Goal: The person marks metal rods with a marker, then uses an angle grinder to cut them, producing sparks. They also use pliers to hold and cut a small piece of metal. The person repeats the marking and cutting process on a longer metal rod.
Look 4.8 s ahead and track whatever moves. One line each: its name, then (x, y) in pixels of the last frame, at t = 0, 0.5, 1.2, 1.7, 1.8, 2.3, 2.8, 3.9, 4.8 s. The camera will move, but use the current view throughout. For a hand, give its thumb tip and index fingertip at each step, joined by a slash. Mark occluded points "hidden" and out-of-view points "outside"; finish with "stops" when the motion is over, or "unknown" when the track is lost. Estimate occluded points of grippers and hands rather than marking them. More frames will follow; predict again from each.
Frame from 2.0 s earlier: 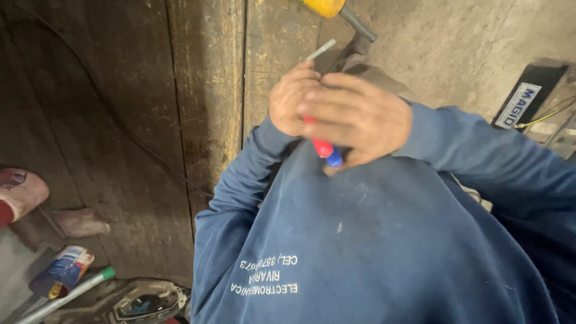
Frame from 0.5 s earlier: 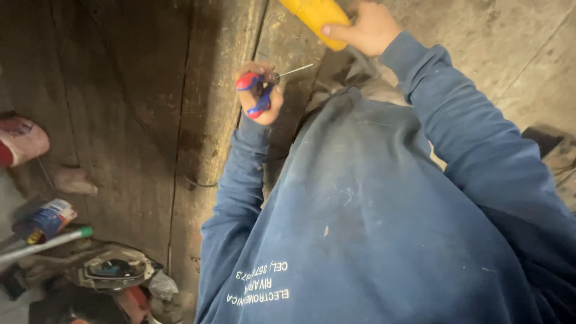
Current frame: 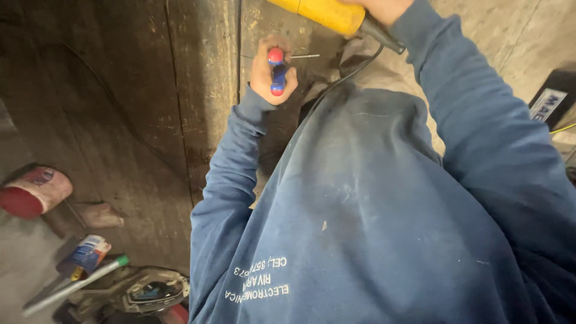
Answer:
yellow angle grinder: (313, 4) (308, 12) (451, 90) (380, 123) (371, 119) (366, 115) (378, 79) (392, 106) (374, 104)
red and blue pliers: (277, 70) (290, 70) (272, 51) (296, 82) (300, 88) (291, 85) (298, 86) (302, 83) (309, 83)
short metal rod: (303, 57) (313, 56) (303, 44) (318, 44) (317, 42) (317, 36) (331, 46) (332, 35) hidden
left hand: (291, 70)/(284, 50) (295, 69)/(297, 46) (289, 58)/(280, 30) (304, 70)/(302, 50) (310, 77)/(310, 56) (305, 68)/(302, 56) (312, 74)/(311, 59) (315, 70)/(309, 54) (316, 71)/(318, 53)

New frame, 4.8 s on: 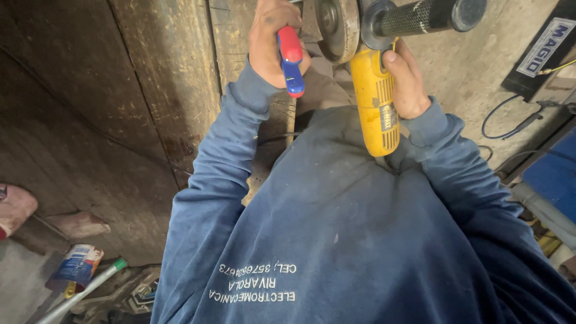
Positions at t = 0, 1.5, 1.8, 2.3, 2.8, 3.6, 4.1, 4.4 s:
yellow angle grinder: (370, 72) (370, 75) (369, 74) (368, 79) (368, 83) stops
red and blue pliers: (291, 59) (301, 69) stops
left hand: (298, 44)/(294, 20) (312, 59)/(304, 32) (319, 63)/(304, 34) (313, 63)/(304, 36) (310, 63)/(301, 37) (314, 66)/(305, 40) stops
right hand: (391, 54)/(376, 36) (391, 61)/(375, 41) (391, 60)/(376, 42) (387, 66)/(373, 48) (384, 71)/(372, 55) (384, 72)/(374, 53) (385, 75)/(373, 59) (385, 73)/(375, 54)

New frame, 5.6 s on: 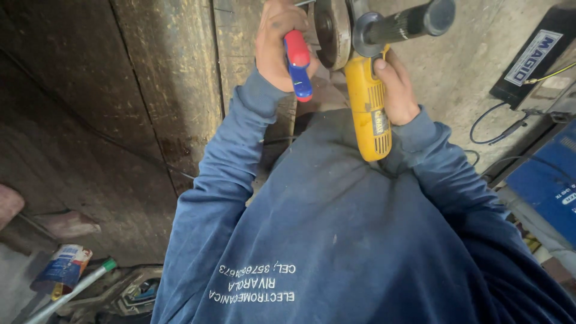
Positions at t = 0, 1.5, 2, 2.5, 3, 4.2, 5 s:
yellow angle grinder: (363, 79) outside outside stops
red and blue pliers: (298, 63) (468, 66) outside hidden hidden outside outside
short metal rod: (303, 3) outside outside outside hidden outside outside
left hand: (310, 48)/(302, 24) (365, 84)/(319, 89) (376, 21)/(326, 26) outside outside outside outside
right hand: (381, 63)/(368, 46) outside (425, 12)/(399, 10) outside outside outside outside

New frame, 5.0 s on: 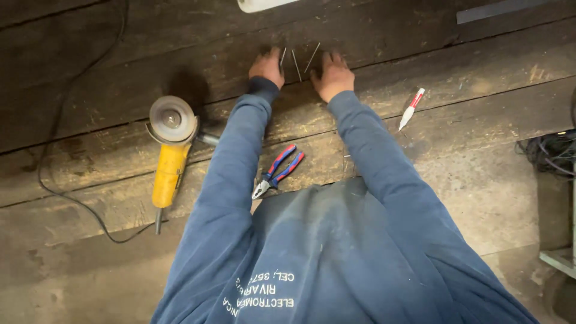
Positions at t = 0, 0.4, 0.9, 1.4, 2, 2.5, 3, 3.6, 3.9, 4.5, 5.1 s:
short metal rod: (312, 57) (288, 60) (288, 59) (282, 66) (279, 77) (281, 77) (283, 75) (285, 76) (286, 75) (288, 73) (292, 72)
short metal rod: (296, 66) (296, 66) (287, 58) (284, 65) (282, 77) (282, 78) (284, 76) (285, 76) (286, 75) (286, 73) (290, 71)
short metal rod: (283, 57) (286, 67) (285, 61) (282, 68) (279, 78) (279, 78) (282, 76) (283, 77) (283, 75) (282, 74) (287, 72)
left hand: (280, 70)/(277, 51) (278, 71)/(273, 60) (283, 86)/(273, 68) (281, 81)/(271, 66) (279, 97)/(274, 80) (276, 98)/(273, 74) (278, 97)/(272, 73) (279, 96)/(271, 74) (278, 95)/(270, 74) (277, 91)/(271, 73) (282, 90)/(276, 65)
right hand: (312, 71)/(324, 58) (297, 76)/(299, 57) (288, 77)/(300, 59) (289, 88)/(289, 62) (286, 99)/(284, 56) (287, 104)/(289, 56) (288, 101)/(288, 67) (285, 98)/(283, 51) (286, 96)/(284, 55) (288, 97)/(289, 50) (297, 83)/(296, 59)

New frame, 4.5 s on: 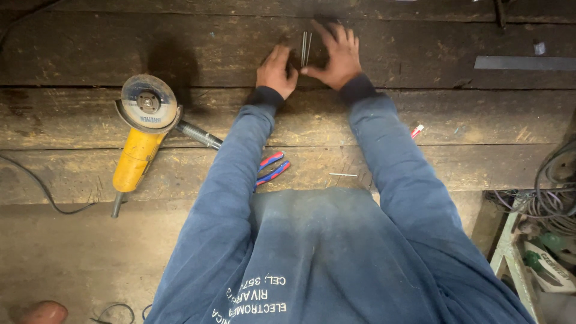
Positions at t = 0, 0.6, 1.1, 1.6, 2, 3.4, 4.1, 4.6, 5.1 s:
short metal rod: (309, 50) (312, 49) (311, 49) (313, 48) (321, 36) (321, 36) hidden hidden hidden
short metal rod: (305, 50) (309, 48) (309, 49) (311, 48) (318, 35) (318, 35) hidden hidden hidden
short metal rod: (302, 50) (307, 48) (307, 49) (309, 48) (315, 35) (315, 35) hidden hidden hidden
long metal rod: hidden hidden hidden hidden hidden outside (474, 188) (400, 173) (299, 129)
left hand: (293, 67)/(290, 46) (299, 68)/(298, 38) (299, 70)/(300, 41) (300, 71)/(299, 44) (309, 59)/(302, 34) (353, 132)/(352, 124) (343, 110)/(341, 104) (312, 189)/(301, 174) (268, 201)/(247, 184)
right hand: (304, 77)/(316, 23) (317, 62)/(322, 36) (312, 77)/(320, 33) (313, 74)/(320, 36) (334, 68)/(350, 33) outside unknown

